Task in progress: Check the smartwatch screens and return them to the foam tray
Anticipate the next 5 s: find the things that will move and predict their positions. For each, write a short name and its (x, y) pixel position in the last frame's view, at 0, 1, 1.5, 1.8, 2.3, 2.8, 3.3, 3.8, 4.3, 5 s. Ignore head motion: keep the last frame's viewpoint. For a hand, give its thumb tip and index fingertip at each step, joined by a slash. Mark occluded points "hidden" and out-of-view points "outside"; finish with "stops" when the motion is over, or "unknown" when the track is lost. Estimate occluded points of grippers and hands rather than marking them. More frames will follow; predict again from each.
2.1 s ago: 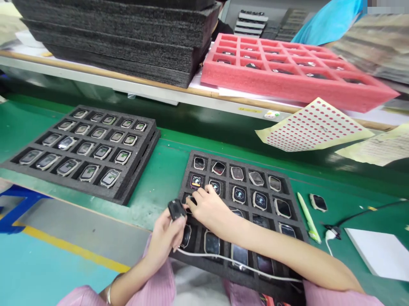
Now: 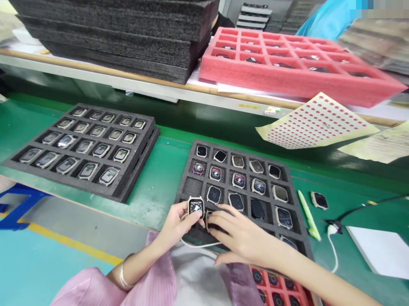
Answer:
black charging puck with white cable: hidden (179, 198) (193, 200) (204, 201) hidden hidden hidden hidden hidden hidden
silver smartwatch: (196, 207) (191, 188) stops
silver smartwatch: (214, 195) (214, 195) (214, 196) (217, 195) (205, 203) (207, 209) stops
left hand: (201, 210)/(201, 217) (183, 198)/(188, 199) (201, 205)/(200, 206) (215, 212)/(211, 207) (212, 208)/(212, 204) (213, 211)/(209, 216) (213, 211)/(212, 212) (212, 212)/(214, 208) stops
right hand: (211, 252)/(206, 228) (191, 194)/(190, 179) (214, 201)/(211, 192) (214, 198)/(214, 187) (207, 212)/(202, 198) (207, 221)/(202, 201) (206, 219)/(201, 199) (206, 219)/(202, 201) stops

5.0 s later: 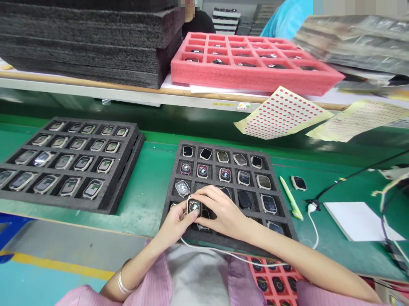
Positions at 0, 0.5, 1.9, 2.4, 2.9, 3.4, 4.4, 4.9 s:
black charging puck with white cable: hidden hidden hidden hidden hidden (207, 203) (228, 215) (224, 215)
silver smartwatch: (195, 207) (196, 206) (203, 194) stops
silver smartwatch: (225, 195) (225, 195) (215, 206) (214, 212) (212, 212) (227, 191) (225, 198) (225, 198)
black smartwatch: (245, 199) (245, 199) (245, 199) (245, 199) (245, 199) (243, 203) (240, 212) (230, 215)
left hand: (199, 209)/(202, 205) (200, 211)/(202, 204) (223, 215)/(223, 207) (224, 217)/(218, 220) (223, 218)/(218, 217) (221, 215)/(217, 203) (243, 237)/(238, 220) (239, 226)/(236, 215)
right hand: (195, 216)/(190, 200) (196, 215)/(191, 197) (217, 214)/(213, 201) (215, 220)/(211, 206) (215, 220)/(210, 205) (225, 205)/(223, 189) (244, 223)/(239, 201) (234, 225)/(227, 208)

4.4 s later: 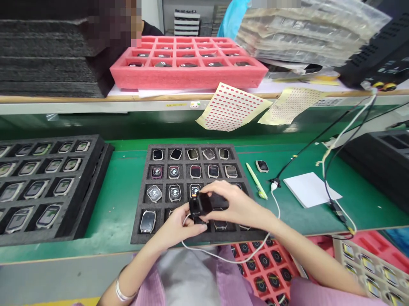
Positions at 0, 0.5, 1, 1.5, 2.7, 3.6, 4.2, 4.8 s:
black charging puck with white cable: (194, 208) (191, 210) hidden hidden (191, 210) (221, 220) hidden hidden
black smartwatch: (204, 203) (197, 208) (192, 209) (192, 213) (207, 199) (212, 195) stops
silver smartwatch: (235, 190) (235, 190) (235, 190) (235, 190) (235, 190) (242, 199) (215, 214) (213, 218)
left hand: (207, 226)/(205, 211) (203, 217)/(203, 206) (198, 213)/(200, 211) (195, 217)/(197, 217) (203, 222)/(202, 210) (232, 236)/(230, 222) (223, 220)/(224, 218) (219, 220)/(219, 224)
right hand: (207, 212)/(201, 193) (200, 216)/(192, 202) (195, 217)/(188, 202) (191, 224)/(188, 207) (206, 210)/(202, 191) (240, 212)/(233, 195) (215, 224)/(208, 206) (215, 234)/(208, 205)

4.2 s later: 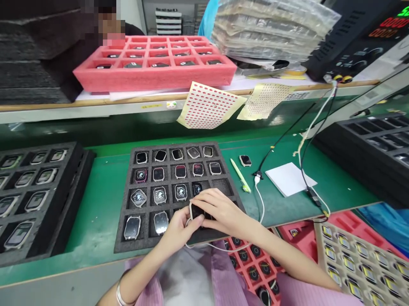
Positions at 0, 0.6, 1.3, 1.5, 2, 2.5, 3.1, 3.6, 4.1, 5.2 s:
silver smartwatch: (197, 211) (196, 215) (198, 216) (198, 218) (199, 218) (199, 219) (228, 193) stops
silver smartwatch: (229, 211) (229, 211) (229, 211) (229, 211) (229, 211) (229, 211) (229, 211) (230, 219) (218, 223) (208, 222)
left hand: (204, 215)/(207, 214) (200, 217)/(202, 220) (203, 219)/(208, 215) (203, 220)/(206, 216) (204, 221)/(207, 219) (205, 221)/(208, 217) (207, 231)/(207, 228) (210, 235)/(208, 229) (227, 236)/(225, 220) (214, 224)/(216, 222)
right hand: (197, 220)/(190, 204) (197, 230)/(189, 203) (198, 229)/(193, 207) (199, 230)/(194, 208) (200, 228)/(195, 208) (202, 229)/(196, 208) (230, 201)/(225, 185) (232, 230)/(234, 217) (224, 235)/(217, 218) (211, 230)/(207, 208)

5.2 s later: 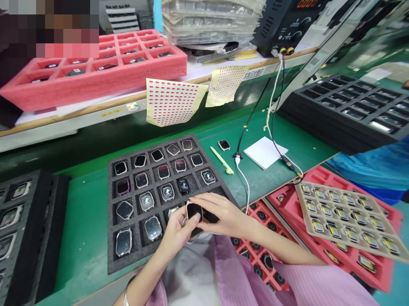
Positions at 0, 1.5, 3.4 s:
silver smartwatch: (194, 212) (193, 214) (220, 198)
right hand: (198, 219)/(189, 200) (196, 222)/(188, 204) (182, 223)/(177, 206)

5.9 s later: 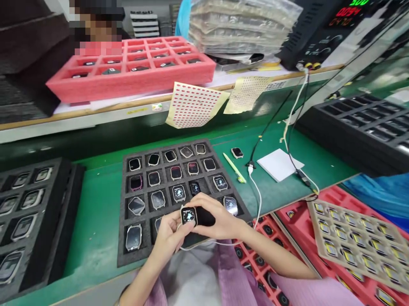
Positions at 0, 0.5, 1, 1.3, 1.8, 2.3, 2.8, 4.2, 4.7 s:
black charging puck with white cable: hidden hidden (193, 214) (167, 210) hidden hidden hidden hidden hidden
silver smartwatch: (189, 217) (190, 215) (205, 210) (212, 211) hidden hidden hidden hidden hidden
silver smartwatch: hidden hidden (185, 221) (185, 221) (193, 228) (178, 227) (164, 217) stops
left hand: (195, 220)/(194, 219) (196, 218)/(197, 209) (202, 220)/(200, 210) (169, 210)/(176, 217) unknown
right hand: (192, 228)/(187, 208) (195, 223)/(187, 203) (206, 220)/(200, 201) (212, 221)/(204, 204) (193, 235)/(194, 216) (178, 236)/(177, 216) (177, 221)/(168, 209) (187, 228)/(180, 204) (175, 222)/(167, 208)

